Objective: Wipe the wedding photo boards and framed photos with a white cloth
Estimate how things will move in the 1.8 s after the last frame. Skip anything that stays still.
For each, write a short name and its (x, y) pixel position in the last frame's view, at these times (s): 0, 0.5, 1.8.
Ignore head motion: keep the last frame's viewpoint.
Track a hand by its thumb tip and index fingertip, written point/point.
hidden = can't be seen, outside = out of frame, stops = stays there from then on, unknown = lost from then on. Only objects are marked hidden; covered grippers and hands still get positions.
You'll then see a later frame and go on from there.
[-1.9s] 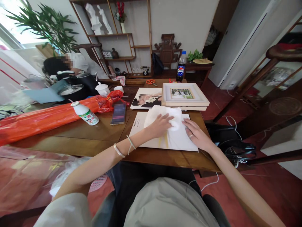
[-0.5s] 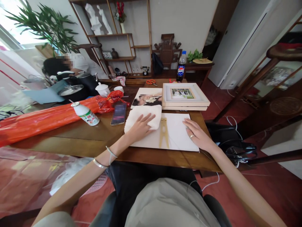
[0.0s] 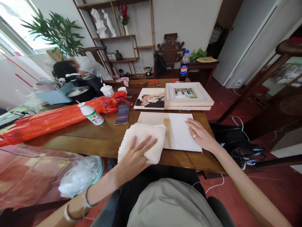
white cloth: (143, 143) (147, 124) (179, 127)
left hand: (152, 164)/(146, 164) (161, 134)/(157, 135) (194, 141)/(188, 139)
right hand: (189, 130)/(184, 122) (190, 130)/(184, 122) (199, 124)/(194, 125)

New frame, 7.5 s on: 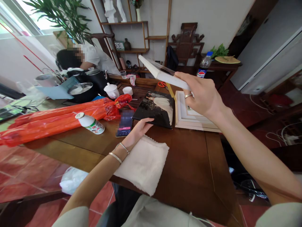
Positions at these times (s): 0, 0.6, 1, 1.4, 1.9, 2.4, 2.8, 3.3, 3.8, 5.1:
dark photo board with white back and stand: (155, 109) (158, 106) (158, 107) (157, 111) (147, 115) hidden hidden hidden hidden hidden
light wedding portrait photo board: (165, 73) (160, 75) (156, 79) (151, 89) (151, 99) (154, 100) (155, 104) (158, 106) stops
left hand: (152, 120)/(150, 116) (155, 125)/(154, 119) (159, 118)/(156, 120) (158, 118)/(156, 120) (141, 111)/(147, 116) (139, 105)/(140, 100) (144, 106)/(145, 103) (145, 108)/(147, 105) (144, 108)/(145, 104) (148, 107)/(146, 105)
right hand: (188, 90)/(171, 75) (180, 92)/(165, 77) (178, 95)/(160, 81) (167, 99)/(151, 91) (150, 108)/(141, 101) (149, 113)/(139, 108) (149, 115)/(143, 109) (160, 124)/(153, 116) (183, 126)/(179, 116) (171, 122)/(169, 119)

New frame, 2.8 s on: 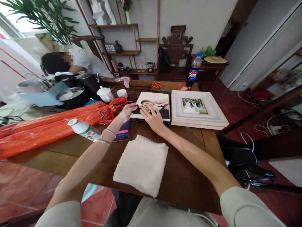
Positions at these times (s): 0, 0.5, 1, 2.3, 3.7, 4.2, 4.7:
framed garden wedding photo: (195, 107) (195, 107) (195, 107) (195, 107) (207, 105) (257, 164) (232, 175)
left hand: (140, 107)/(141, 105) (142, 110)/(144, 107) (140, 110)/(141, 105) (144, 109)/(142, 107) (179, 108)/(175, 109) (195, 145)/(196, 135) (175, 191)/(177, 165)
right hand: (147, 116)/(139, 111) (158, 124)/(151, 117) (181, 124)/(176, 116) (168, 122)/(166, 119) (227, 115)/(226, 118) (273, 161)/(270, 153) unknown

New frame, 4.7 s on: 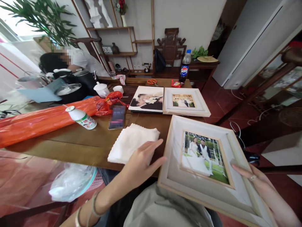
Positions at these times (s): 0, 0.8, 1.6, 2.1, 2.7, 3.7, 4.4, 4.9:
white cloth: (133, 143) (137, 142) (156, 134) (148, 136) (152, 128) (149, 121) (153, 130) (151, 135)
framed garden wedding photo: (205, 136) (191, 151) (176, 148) (170, 141) stops
left hand: (163, 161)/(165, 141) (128, 156)/(131, 145) (146, 148)/(150, 147) (141, 150)/(153, 147) (149, 140)/(160, 138) (151, 131)/(155, 127) (155, 143)/(163, 137) (152, 149)/(162, 144)

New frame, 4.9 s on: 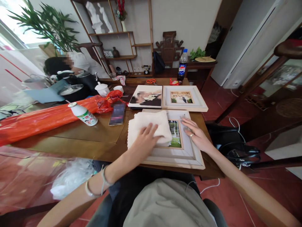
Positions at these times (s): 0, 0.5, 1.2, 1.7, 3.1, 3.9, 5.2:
white cloth: (150, 129) (149, 115) (147, 152) (148, 112) (161, 145) (166, 115) (162, 148)
left hand: (151, 142)/(160, 137) (147, 129)/(156, 121) (150, 167)/(156, 165) (149, 122)/(159, 117) (161, 158)/(174, 154) (166, 125)/(175, 123) (165, 166)/(175, 158)

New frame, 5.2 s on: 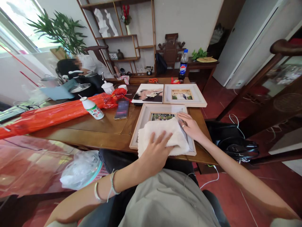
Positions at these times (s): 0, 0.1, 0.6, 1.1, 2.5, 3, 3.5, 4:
white cloth: (163, 137) (163, 136) (149, 113) (140, 132) (145, 125) (151, 111) (164, 133) (171, 108)
left hand: (165, 153)/(174, 146) (164, 149)/(174, 142) (147, 121)/(154, 121) (139, 143)/(148, 145) (154, 141)/(155, 133) (154, 121)/(160, 118) (164, 143)/(174, 141) (169, 115)/(177, 115)

